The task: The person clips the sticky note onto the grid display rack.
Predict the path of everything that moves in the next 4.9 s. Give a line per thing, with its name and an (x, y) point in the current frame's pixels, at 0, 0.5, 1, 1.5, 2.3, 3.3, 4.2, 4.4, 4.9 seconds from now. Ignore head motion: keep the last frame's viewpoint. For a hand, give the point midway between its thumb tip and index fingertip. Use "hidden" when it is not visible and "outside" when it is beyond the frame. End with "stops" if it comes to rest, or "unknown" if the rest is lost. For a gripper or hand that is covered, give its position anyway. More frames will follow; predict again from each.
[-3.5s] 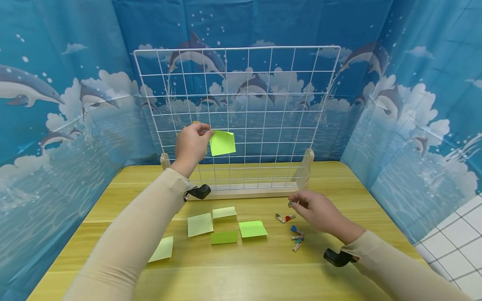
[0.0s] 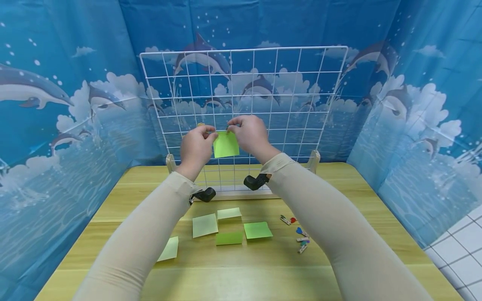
left hand: (224, 131) (224, 131) (224, 131) (224, 131) (224, 132) (223, 132) (212, 149) (210, 155) (213, 170)
right hand: (235, 125) (234, 125) (233, 124) (234, 123) (234, 126) (235, 127) (270, 152) (277, 158) (285, 171)

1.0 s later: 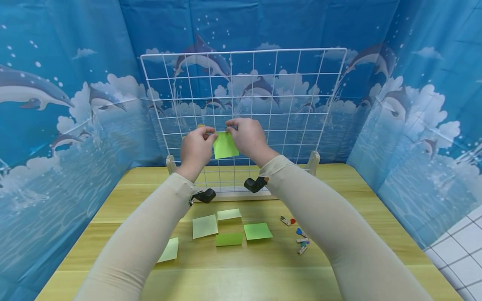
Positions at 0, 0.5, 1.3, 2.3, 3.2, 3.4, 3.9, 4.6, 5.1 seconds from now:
left hand: (224, 132) (224, 132) (224, 133) (223, 133) (212, 149) (210, 156) (213, 171) (215, 185) (215, 189)
right hand: (233, 125) (234, 124) (234, 127) (235, 128) (270, 153) (276, 159) (285, 172) (290, 185) (292, 192)

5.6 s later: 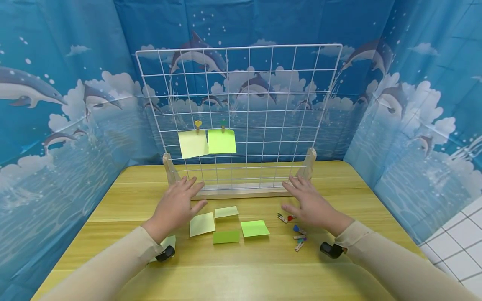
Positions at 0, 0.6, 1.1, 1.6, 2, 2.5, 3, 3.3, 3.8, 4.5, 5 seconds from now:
left hand: (213, 193) (214, 198) (214, 201) (212, 204) (211, 208) (209, 214) (208, 219) (206, 221) stops
right hand: (289, 194) (291, 200) (290, 204) (291, 207) (290, 207) (291, 209) (291, 213) (295, 215) (303, 219) stops

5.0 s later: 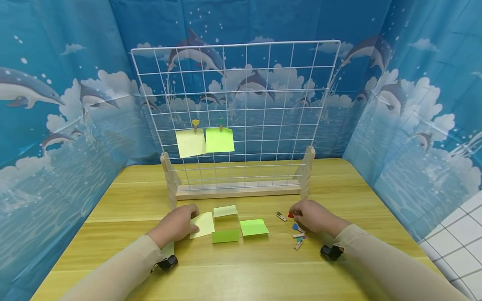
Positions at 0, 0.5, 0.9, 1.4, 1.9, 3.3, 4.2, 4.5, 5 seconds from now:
pale yellow sticky note: (202, 225) (203, 225) (201, 225) (200, 219) (202, 209) (220, 177) (239, 157) (240, 154) (242, 139)
left hand: (205, 224) (205, 219) (204, 216) (203, 208) (201, 201) (221, 170) (238, 148) (238, 148) (241, 132)

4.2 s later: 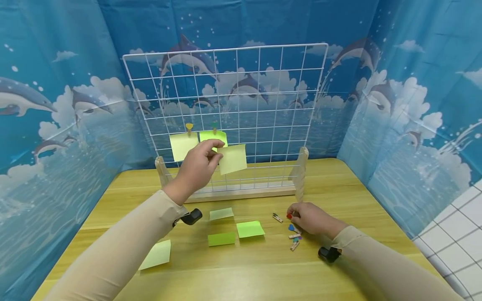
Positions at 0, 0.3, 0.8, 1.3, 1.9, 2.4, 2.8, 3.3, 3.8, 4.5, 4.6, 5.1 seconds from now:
pale yellow sticky note: (233, 159) (233, 156) (235, 141) (241, 144) stops
wooden clip with red heart: (290, 216) (290, 216) (290, 216) (291, 216) (290, 217) (290, 217) (290, 217) (291, 217) (291, 217) (279, 184) (276, 178) (264, 146)
left hand: (231, 151) (231, 150) (234, 135) (241, 134) (239, 129) stops

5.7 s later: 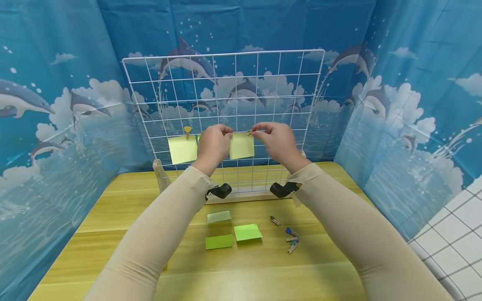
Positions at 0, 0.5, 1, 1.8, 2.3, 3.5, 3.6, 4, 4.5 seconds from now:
left hand: (240, 132) (239, 132) (239, 132) (240, 132) (240, 132) (239, 132) (239, 132) (235, 133) (228, 137)
right hand: (259, 130) (253, 128) (251, 129) stops

